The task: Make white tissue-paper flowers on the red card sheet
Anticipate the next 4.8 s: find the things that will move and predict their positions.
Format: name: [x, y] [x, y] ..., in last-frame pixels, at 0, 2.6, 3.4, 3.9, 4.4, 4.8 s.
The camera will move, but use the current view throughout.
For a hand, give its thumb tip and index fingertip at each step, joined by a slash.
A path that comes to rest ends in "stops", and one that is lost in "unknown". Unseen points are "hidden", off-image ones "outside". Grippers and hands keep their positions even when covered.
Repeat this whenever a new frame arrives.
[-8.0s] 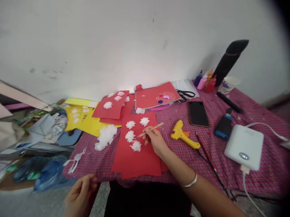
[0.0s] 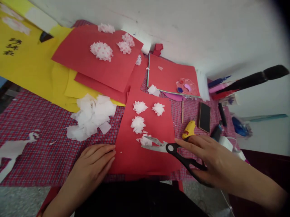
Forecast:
black-handled scissors: [174, 150] [178, 156] [177, 155] [177, 163] [204, 103] [196, 84]
right hand: [192, 161]/[176, 141] [192, 166]/[177, 162] [190, 165]/[175, 158] [194, 176]/[178, 168] [204, 110]/[205, 102] [196, 89]/[199, 85]

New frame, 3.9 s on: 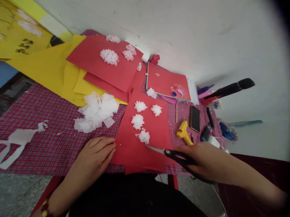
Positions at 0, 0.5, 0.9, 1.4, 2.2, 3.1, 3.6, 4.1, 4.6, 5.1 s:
wooden craft stick: [177, 113] [177, 113] [177, 113] [177, 113] [174, 106] [166, 113] [165, 118] [163, 128] [161, 128] [161, 133]
black-handled scissors: [174, 155] [196, 106] [189, 89] [188, 87] [191, 89] stops
left hand: [112, 150]/[117, 147] [113, 149]/[118, 144] [112, 148]/[118, 145] [112, 148]/[118, 145] [110, 146]/[113, 148] [143, 127]/[148, 126] [143, 117]/[143, 121] [148, 125]/[147, 129] [146, 123]/[142, 131] [146, 128]/[141, 134]
right hand: [188, 163]/[174, 158] [196, 111]/[196, 105] [189, 94]/[191, 90] [191, 91]/[191, 89] [175, 111]/[172, 109] [164, 113]/[162, 116] [162, 118]/[159, 118] [158, 123]/[155, 127] [157, 125]/[155, 127] [154, 131]/[152, 132]

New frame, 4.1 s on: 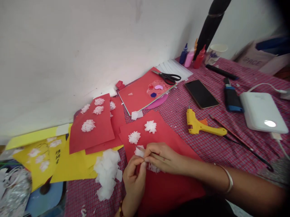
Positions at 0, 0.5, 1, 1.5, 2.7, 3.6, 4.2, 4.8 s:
wooden craft stick: [157, 156] [153, 160] [157, 164] [154, 163] [156, 162] [174, 119] [163, 118] [168, 120]
left hand: [144, 161]/[147, 165] [140, 162]/[143, 171] [144, 165]/[147, 172] [141, 164]/[144, 176] [138, 167]/[147, 181] outside/[139, 198] [192, 204]/[197, 185] [193, 196]/[196, 185]
right hand: [146, 159]/[148, 162] [145, 164]/[145, 166] [146, 173]/[147, 171] [150, 168]/[146, 172] [149, 162]/[155, 172] [168, 118]/[161, 127] [164, 121]/[158, 120] [184, 106]/[179, 107]

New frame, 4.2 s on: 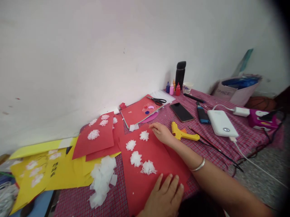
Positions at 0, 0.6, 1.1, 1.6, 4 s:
red pencil with eraser tip: [203, 138] [202, 134] [201, 131] [172, 120] [146, 136]
left hand: [181, 208]/[183, 186] [180, 196]/[182, 186] [177, 193]/[182, 186] [182, 197]/[183, 187] [179, 197]/[184, 187]
right hand: [154, 129]/[149, 129] [166, 118]/[164, 119] [198, 135]/[200, 136] [166, 115]/[162, 112] [146, 137]/[146, 139]

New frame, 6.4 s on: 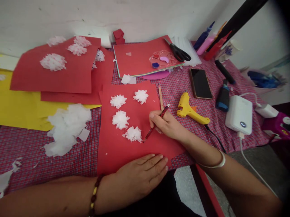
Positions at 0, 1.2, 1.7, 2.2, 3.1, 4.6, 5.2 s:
red pencil with eraser tip: [156, 124] [171, 133] [161, 120] [158, 126] [166, 132] [166, 133] [171, 129]
left hand: [153, 180]/[167, 170] [148, 163]/[140, 169] [152, 181]/[142, 170] [149, 177]/[142, 170] [150, 175]/[144, 167] [150, 174]/[144, 168] [151, 175]/[144, 169]
right hand: [150, 114]/[153, 127] [159, 133]/[168, 138] [156, 121]/[153, 126] [151, 131]/[147, 135] [155, 136]/[153, 140] [155, 136]/[154, 141] [159, 130]/[157, 134]

